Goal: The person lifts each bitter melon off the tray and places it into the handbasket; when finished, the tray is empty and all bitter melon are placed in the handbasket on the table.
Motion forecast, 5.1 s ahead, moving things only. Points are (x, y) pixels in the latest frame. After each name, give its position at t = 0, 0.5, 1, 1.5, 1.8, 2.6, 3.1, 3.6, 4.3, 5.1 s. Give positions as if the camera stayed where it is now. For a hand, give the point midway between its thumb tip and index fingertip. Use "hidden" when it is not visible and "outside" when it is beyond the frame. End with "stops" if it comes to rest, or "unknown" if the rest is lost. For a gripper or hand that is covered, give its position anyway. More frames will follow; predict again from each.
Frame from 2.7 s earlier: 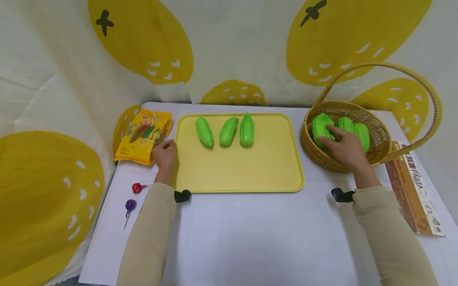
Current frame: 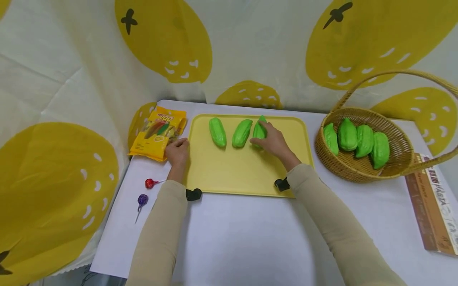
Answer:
green bitter melon: (260, 132) (265, 129) (281, 128) (310, 126) (338, 129) (351, 141) (346, 138) (346, 136) stops
right hand: (261, 129) (267, 127) (283, 128) (313, 126) (344, 127) (356, 141) (351, 140) (351, 135) (354, 133) (321, 121)

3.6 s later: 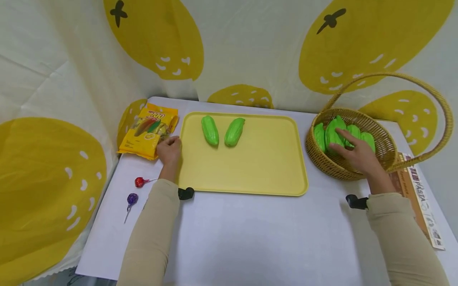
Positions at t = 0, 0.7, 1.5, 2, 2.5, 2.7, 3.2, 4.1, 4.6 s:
green bitter melon: (234, 132) (234, 132) (234, 132) (234, 132) (234, 132) (234, 132) (234, 132) (238, 132) (244, 133)
right hand: (339, 135) (343, 133) (312, 120) (251, 131) (239, 126) (235, 125) (233, 127) (237, 132) (244, 134)

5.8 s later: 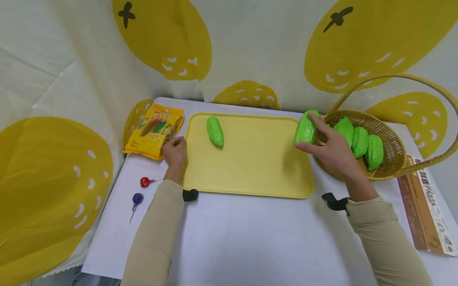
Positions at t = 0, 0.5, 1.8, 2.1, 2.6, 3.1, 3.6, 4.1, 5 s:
green bitter melon: (306, 130) (342, 131) (363, 141) stops
right hand: (309, 128) (347, 126) (368, 135) (366, 133) (366, 132) (369, 119) (322, 114) (261, 124) (222, 128)

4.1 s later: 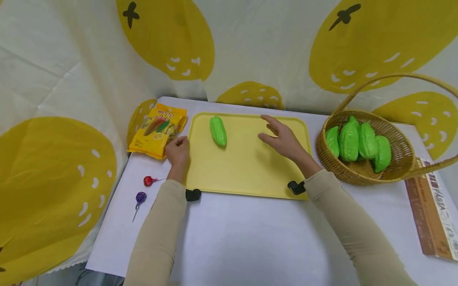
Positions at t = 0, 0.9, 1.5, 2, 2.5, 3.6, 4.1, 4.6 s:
green bitter melon: (218, 131) (218, 131) (218, 130) (217, 131) (220, 131) (232, 128) (256, 126) (284, 127)
right hand: (264, 124) (225, 128) (219, 130) (218, 131) (221, 132) (237, 132) (261, 132) (290, 133)

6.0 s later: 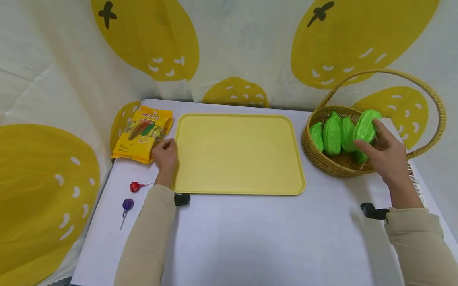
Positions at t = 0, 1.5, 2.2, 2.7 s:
right hand: (371, 130) (379, 130) (380, 132) (382, 133)

